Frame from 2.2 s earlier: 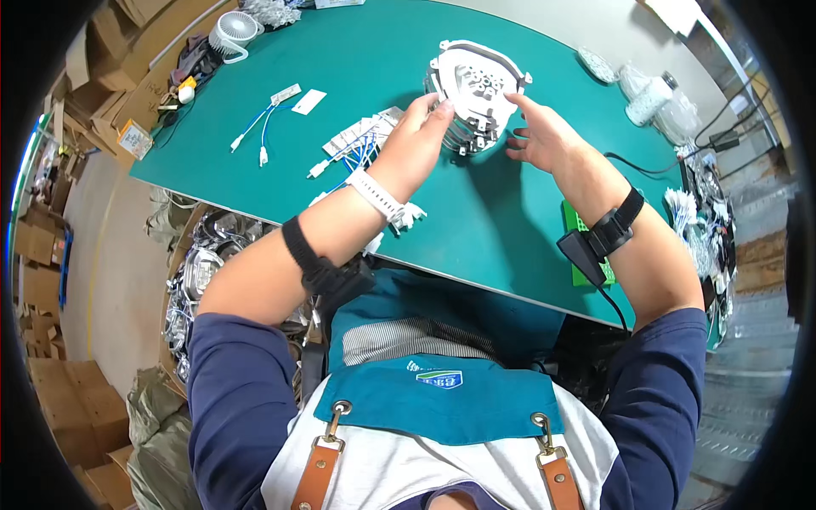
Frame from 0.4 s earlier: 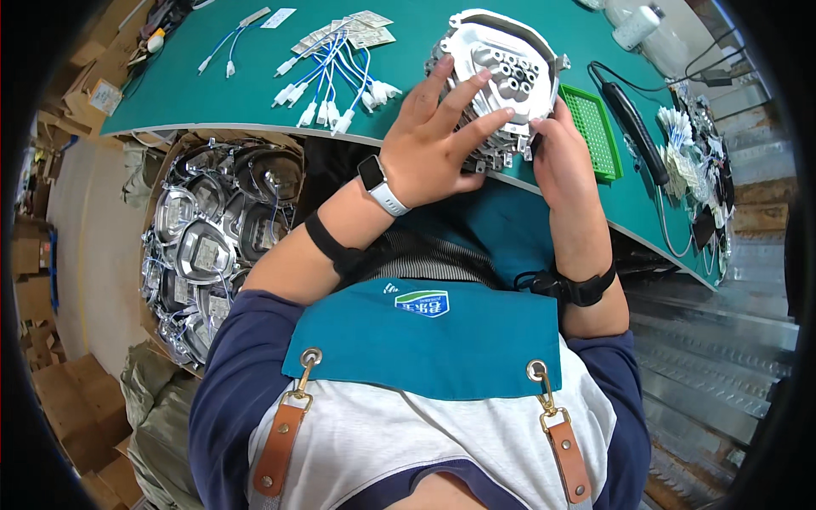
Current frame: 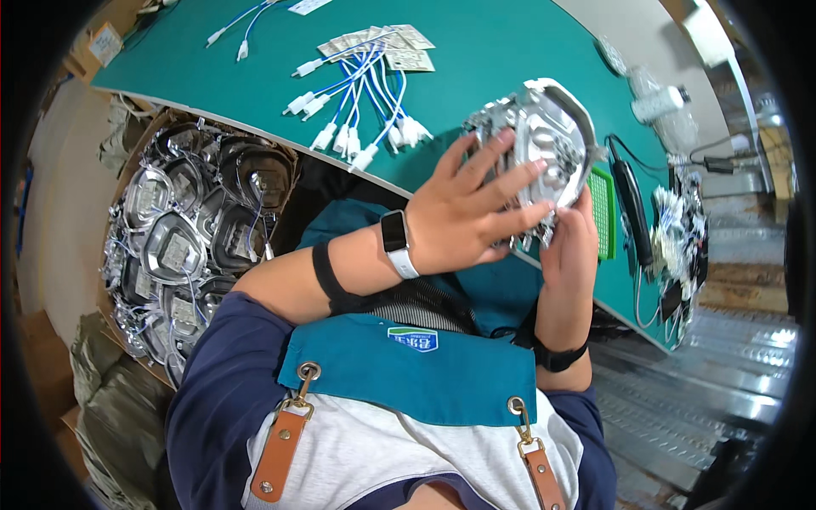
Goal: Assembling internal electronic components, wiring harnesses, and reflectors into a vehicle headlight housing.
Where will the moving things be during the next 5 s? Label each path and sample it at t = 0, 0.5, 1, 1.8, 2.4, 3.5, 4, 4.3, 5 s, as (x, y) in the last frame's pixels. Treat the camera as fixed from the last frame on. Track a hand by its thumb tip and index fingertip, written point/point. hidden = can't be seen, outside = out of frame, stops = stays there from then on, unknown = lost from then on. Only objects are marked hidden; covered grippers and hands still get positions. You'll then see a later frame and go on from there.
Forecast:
stack of silver metal housings: (525, 159) (525, 154) (524, 153) (548, 151) (528, 157) (572, 175) stops
silver metal headlight housing: (551, 153) (562, 145) (560, 143) (516, 117) (498, 120) (561, 160) stops
black electric screwdriver: (632, 210) (632, 210) (632, 210) (632, 210) (632, 210) (632, 198) (699, 220) (701, 251) (696, 236)
circuit board with blue and white wires: hidden hidden hidden hidden hidden (416, 56) (406, 63) (411, 41) (549, 142)
left hand: (494, 242)/(547, 215) (515, 220)/(552, 207) (513, 220)/(551, 207) (479, 243)/(490, 171) (480, 244)/(490, 178) (405, 68)/(404, 40) (390, 69)/(399, 44) (402, 53)/(411, 22) (528, 160)/(562, 107)
right hand: (562, 207)/(569, 163) (581, 209)/(574, 171) (579, 210)/(575, 170) (613, 231)/(601, 172) unknown

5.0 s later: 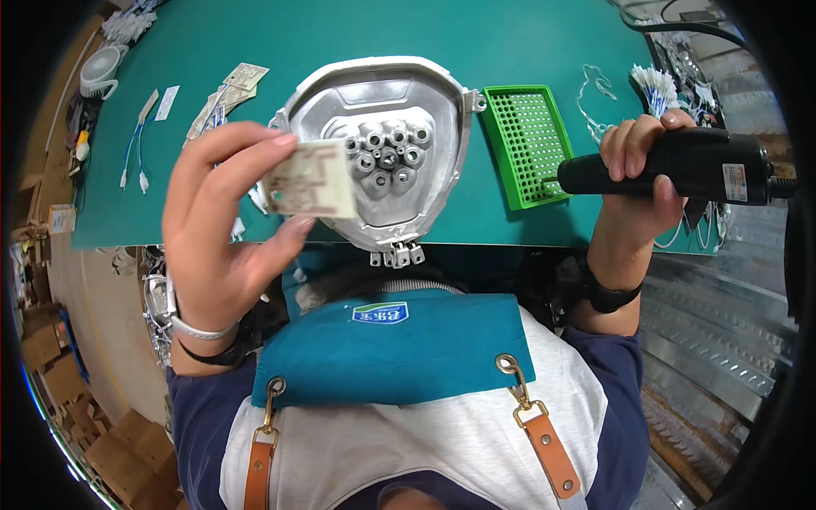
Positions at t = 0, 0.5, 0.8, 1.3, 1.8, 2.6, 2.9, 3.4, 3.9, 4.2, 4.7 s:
black electric screwdriver: (669, 168) (689, 214) (684, 287) (523, 313) (436, 302) (675, 207) (666, 184) (657, 142) (660, 170) (700, 224) (414, 269)
circuit board with blue and white wires: (310, 180) (407, 155) (398, 162) (395, 167) (394, 165) (391, 155) (397, 157) (396, 157) (394, 158) (389, 161) (387, 166)
left hand: (307, 210)/(287, 136) (375, 190)/(392, 125) (383, 195)/(390, 139) (384, 191)/(388, 139) (387, 184)/(386, 141) (380, 185)/(387, 136) (384, 189)/(390, 140) (379, 189)/(386, 138) (377, 192)/(384, 133) (371, 192)/(368, 129) (375, 191)/(368, 133)
right hand: (668, 182)/(669, 108) (700, 208)/(717, 163) (746, 397)/(788, 308) unknown

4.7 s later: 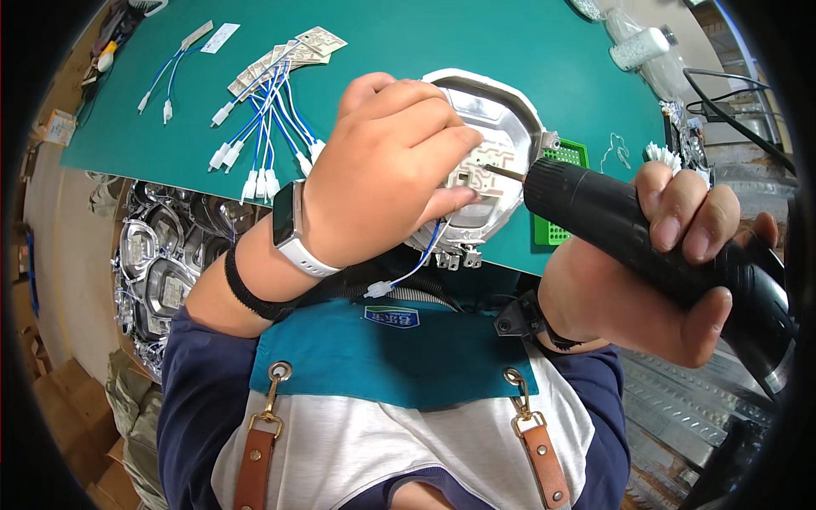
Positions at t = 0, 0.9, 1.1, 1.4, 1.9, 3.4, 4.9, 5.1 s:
silver metal headlight housing: (477, 156) (483, 158) (492, 157) (306, 133) (143, 251) hidden hidden hidden
black electric screwdriver: (657, 245) (697, 261) (704, 287) (674, 249) (656, 223) (694, 285) (657, 231) (664, 228)
circuit board with blue and white wires: (477, 173) (486, 170) (494, 169) hidden hidden hidden hidden hidden
circuit board with blue and white wires: hidden hidden hidden hidden hidden (325, 47) (477, 181) (489, 182)
left hand: (451, 192)/(475, 140) (459, 197)/(487, 146) (474, 194)/(499, 143) (268, 195)/(337, 110) (142, 281)/(133, 283) (310, 44)/(324, 27) (452, 206)/(470, 161) (457, 206)/(476, 161)
right hand: (716, 347)/(762, 249) (754, 324)/(780, 237) (724, 306)/(741, 260) (676, 240)/(699, 215) (654, 200)/(660, 186) (718, 301)/(725, 252) (703, 282)/(708, 203) (701, 259)/(719, 175)

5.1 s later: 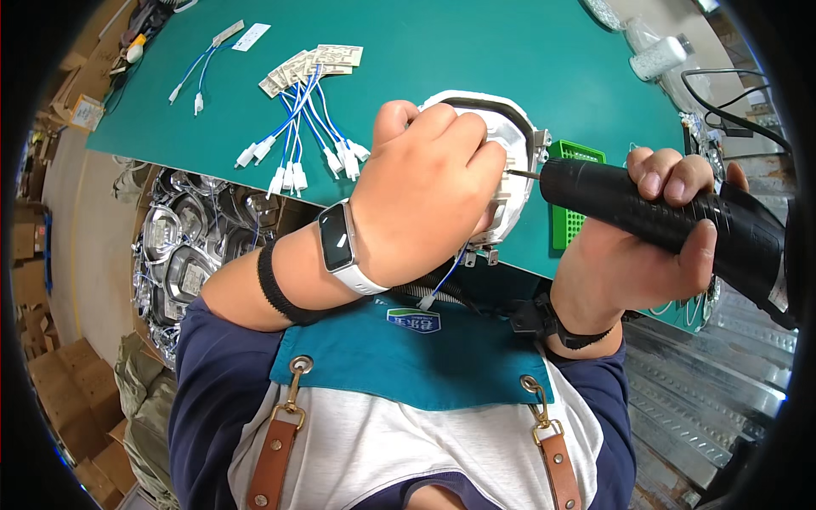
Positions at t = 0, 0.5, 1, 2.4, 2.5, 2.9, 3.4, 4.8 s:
black electric screwdriver: (666, 219) (641, 195) (685, 212) (680, 237) (694, 256) (674, 256) (639, 222) (681, 265)
circuit board with blue and white wires: (501, 181) (486, 177) (491, 178) (482, 177) (480, 174) (487, 175) (480, 177) (477, 152)
left hand: (471, 204)/(489, 160) (469, 199)/(481, 157) (468, 200)/(481, 162) (459, 200)/(480, 156) (454, 198)/(473, 151) (464, 200)/(475, 156) (472, 200)/(475, 159) (463, 182)/(468, 127)
right hand: (703, 249)/(718, 165) (689, 239)/(709, 140) (744, 267)/(758, 177) (677, 217)/(701, 206) (705, 247)/(723, 230) (728, 346)/(754, 269) (685, 302)/(729, 175) (657, 262)/(680, 240)

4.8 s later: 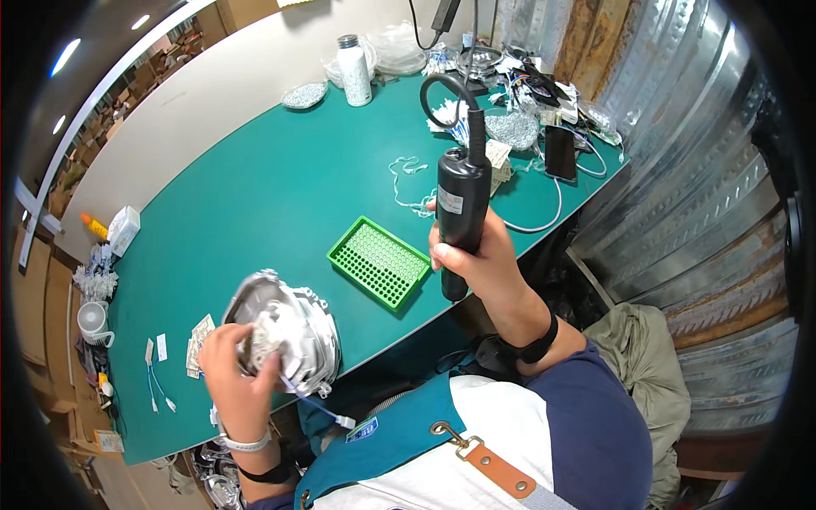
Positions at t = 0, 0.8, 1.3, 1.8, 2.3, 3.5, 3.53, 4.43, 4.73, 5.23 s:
silver metal headlight housing: (265, 331) outside hidden hidden hidden hidden hidden hidden hidden hidden
black electric screwdriver: (460, 217) (464, 213) (423, 231) (415, 233) (417, 211) (416, 186) (417, 187) (440, 206) (314, 305) (278, 314)
circuit board with blue and white wires: hidden hidden hidden (204, 331) (204, 326) (131, 347) (126, 356) (287, 346) stops
left hand: (276, 358)/(249, 335) outside outside (184, 377)/(167, 353) (199, 348)/(191, 327) (143, 353)/(126, 341) (139, 359)/(122, 347) (290, 365)/(270, 334) (300, 359)/(279, 333) (300, 357)/(279, 337)
right hand: (434, 248)/(436, 206) (471, 200)/(430, 170) (435, 240)/(399, 189) (407, 274)/(372, 225) (405, 246)/(374, 201) (399, 184)/(398, 149) (400, 185)/(398, 150) (427, 195)/(431, 165) (335, 306)/(281, 241) (264, 320)/(247, 242)

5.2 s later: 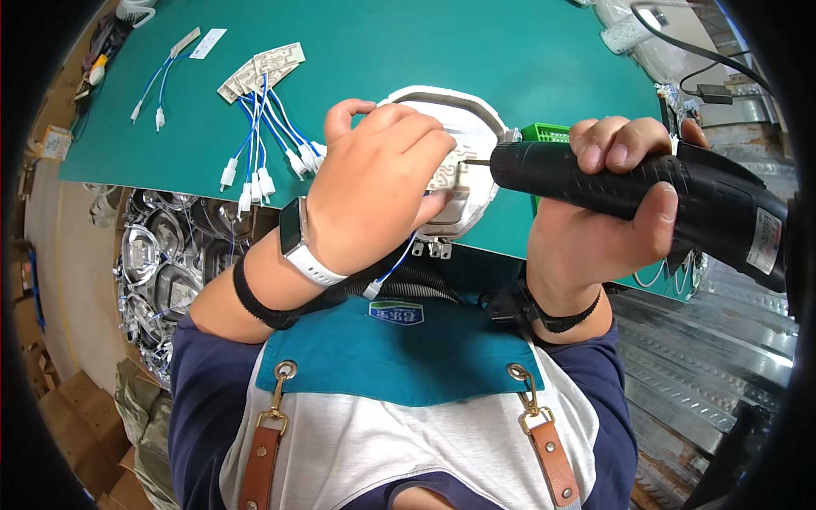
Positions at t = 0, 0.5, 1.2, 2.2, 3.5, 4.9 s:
black electric screwdriver: (640, 191) (632, 159) (624, 187) (626, 140) (668, 181) (610, 105)
right hand: (670, 202)/(689, 109) (656, 238)/(675, 81) (659, 262)/(691, 115) (642, 169)/(635, 45) (663, 161)/(683, 159) (610, 121)/(611, 20)

